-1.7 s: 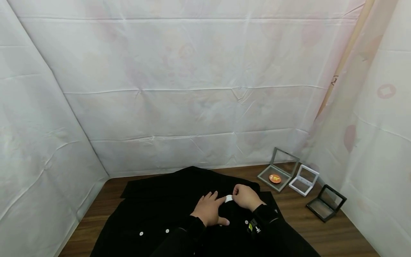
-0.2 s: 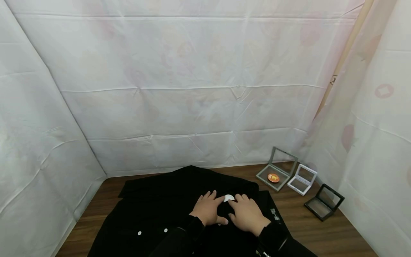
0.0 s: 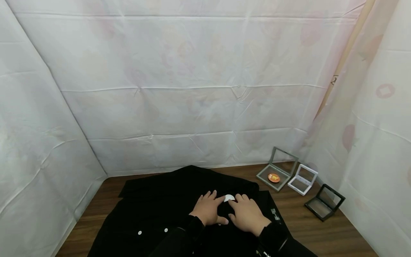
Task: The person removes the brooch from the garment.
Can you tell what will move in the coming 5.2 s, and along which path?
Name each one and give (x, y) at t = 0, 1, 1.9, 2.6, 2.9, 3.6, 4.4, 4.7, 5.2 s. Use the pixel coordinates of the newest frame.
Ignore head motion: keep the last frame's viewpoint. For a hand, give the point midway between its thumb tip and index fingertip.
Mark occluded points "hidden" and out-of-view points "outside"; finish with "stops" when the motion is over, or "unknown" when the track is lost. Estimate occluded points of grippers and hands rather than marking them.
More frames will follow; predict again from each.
right hand: (228, 211) (228, 211) (228, 211) (228, 211) (229, 210) (231, 198) stops

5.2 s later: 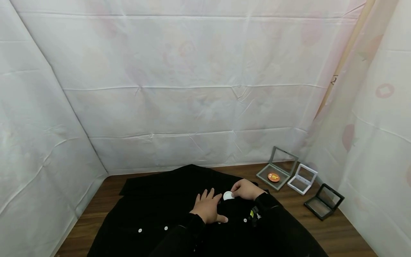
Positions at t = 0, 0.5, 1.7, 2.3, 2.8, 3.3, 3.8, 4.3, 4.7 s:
red round brooch with white back: (228, 196) (226, 196) (223, 192) (222, 191) (218, 205) (212, 212) (207, 204) stops
right hand: (232, 197) (230, 197) (225, 193) (225, 191) (218, 204) (208, 209) stops

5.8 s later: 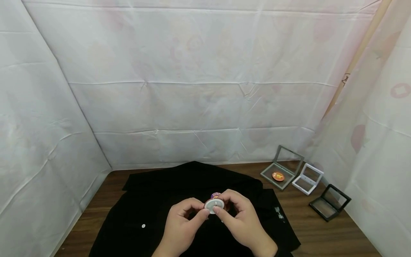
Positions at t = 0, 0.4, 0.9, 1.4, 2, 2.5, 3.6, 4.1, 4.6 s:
red round brooch with white back: (215, 206) (214, 207) (214, 206) (215, 205) (213, 205) (212, 207) (214, 212) (219, 213) (230, 213)
left hand: (208, 212) (208, 212) (208, 212) (207, 211) (206, 209) (206, 209) (212, 212) (214, 212) (208, 221)
right hand: (213, 207) (213, 207) (213, 206) (213, 206) (212, 205) (215, 207) (213, 221) (218, 220) (226, 219)

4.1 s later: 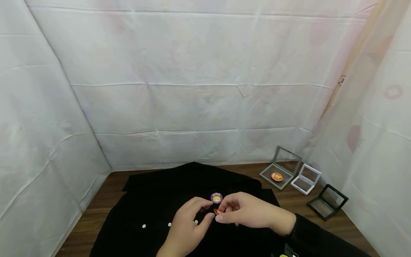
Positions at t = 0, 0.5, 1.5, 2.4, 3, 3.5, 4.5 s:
red round brooch with white back: (219, 212) (230, 212) (266, 193) hidden hidden hidden hidden
left hand: (214, 211) (208, 221) (202, 223) unknown
right hand: (218, 219) (226, 219) (264, 198) (300, 185) stops

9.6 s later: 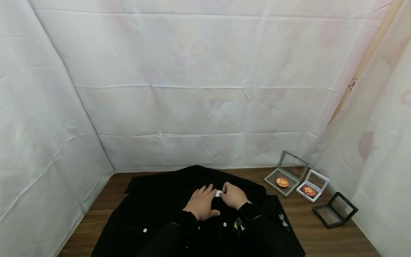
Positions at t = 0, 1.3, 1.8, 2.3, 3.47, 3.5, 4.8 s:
right hand: (221, 195) (220, 202) (220, 204) (219, 206) stops

